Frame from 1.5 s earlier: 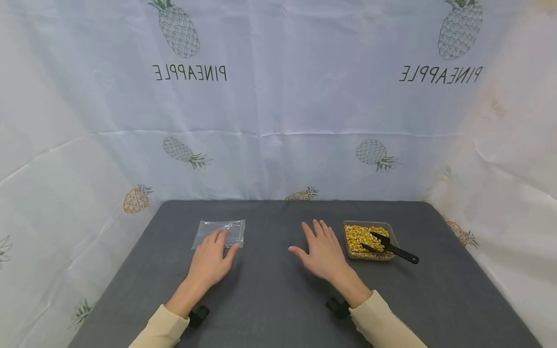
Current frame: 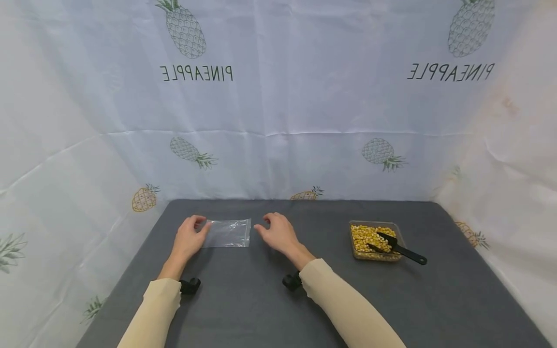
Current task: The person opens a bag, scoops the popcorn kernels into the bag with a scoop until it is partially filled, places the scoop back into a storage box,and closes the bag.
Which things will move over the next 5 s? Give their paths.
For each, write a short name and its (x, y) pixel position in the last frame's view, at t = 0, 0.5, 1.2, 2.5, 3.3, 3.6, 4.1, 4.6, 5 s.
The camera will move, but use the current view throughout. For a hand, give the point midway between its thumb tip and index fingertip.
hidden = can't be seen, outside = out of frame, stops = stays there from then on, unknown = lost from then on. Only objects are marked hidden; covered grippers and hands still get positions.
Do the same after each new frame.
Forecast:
clear plastic zip bag: (225, 233) (226, 234) (229, 235) (235, 231) (243, 232) (245, 234) (247, 235) (252, 235) (260, 233)
left hand: (204, 224) (204, 228) (204, 237) (210, 236) (219, 233) (221, 235) (223, 235) (226, 235) (235, 234)
right hand: (258, 225) (252, 229) (247, 237) (255, 235) (263, 236) (265, 237) (267, 239) (274, 238) (282, 236)

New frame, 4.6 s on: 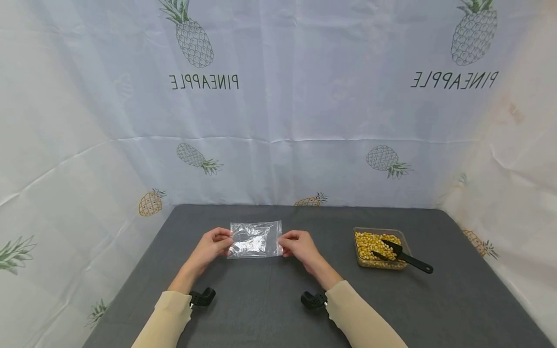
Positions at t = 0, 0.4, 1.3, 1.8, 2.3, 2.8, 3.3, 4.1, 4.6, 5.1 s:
clear plastic zip bag: (256, 240) (264, 238) (285, 234) (296, 233) (302, 236) (307, 235) (308, 236) (307, 245) (309, 251) (308, 250)
left hand: (231, 240) (239, 239) (264, 239) (286, 237) (300, 232) (306, 235) (305, 236) (308, 243) stops
right hand: (278, 243) (285, 241) (296, 238) (300, 238) (301, 240) (301, 246) (304, 245) (313, 248) stops

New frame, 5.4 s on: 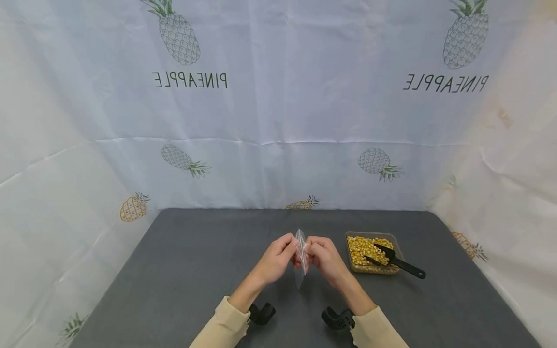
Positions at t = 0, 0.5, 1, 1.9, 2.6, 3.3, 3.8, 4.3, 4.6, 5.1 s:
left hand: (299, 252) (299, 251) (293, 251) (286, 251) (295, 248) (310, 251) (306, 247) stops

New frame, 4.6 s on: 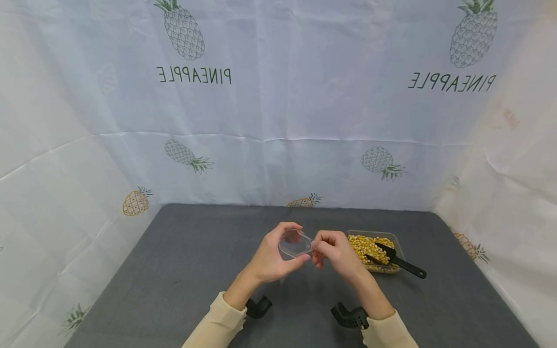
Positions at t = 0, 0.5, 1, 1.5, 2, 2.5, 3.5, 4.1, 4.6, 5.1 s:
left hand: (306, 245) (307, 248) (305, 247) (304, 249) (300, 253) stops
right hand: (314, 253) (315, 253) (315, 252) (315, 254) (320, 260) (344, 264) (389, 260) (398, 262) (399, 264) (403, 262)

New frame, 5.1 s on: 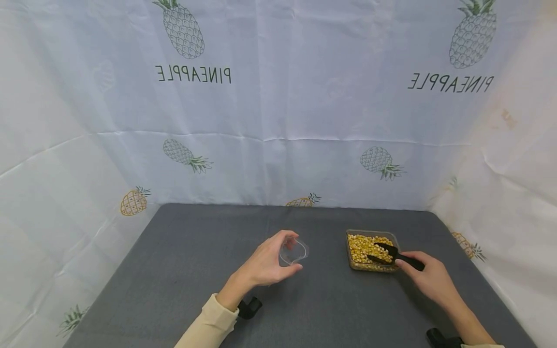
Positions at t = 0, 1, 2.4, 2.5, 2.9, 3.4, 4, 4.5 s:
black plastic scoop: (395, 255) (403, 253) (379, 243) (376, 242) (368, 242) (354, 241) (339, 246) (329, 251)
scoopful of yellow popcorn kernels: hidden (387, 251) (359, 240) (357, 239) (347, 240) (335, 240) (321, 246) (311, 253)
right hand: (402, 261) (410, 257) (389, 249) (387, 248) (378, 247) (364, 246) (349, 250) (337, 255)

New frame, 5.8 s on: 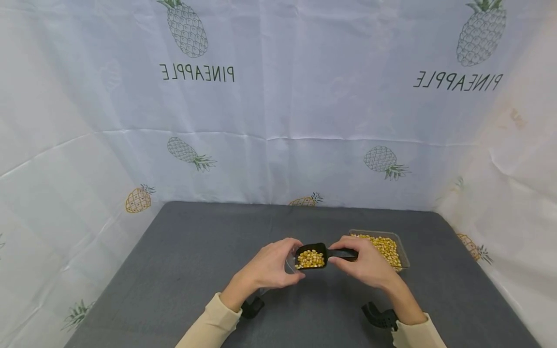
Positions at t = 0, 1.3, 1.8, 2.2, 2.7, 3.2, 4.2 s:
black plastic scoop: (324, 255) (325, 257) (325, 257) (328, 255) (340, 254) (361, 254) (397, 256)
scoopful of yellow popcorn kernels: (310, 259) (307, 266) (266, 292) (268, 290) stops
right hand: (328, 259) (329, 263) (330, 263) (335, 260) (349, 257) (370, 256) (408, 259)

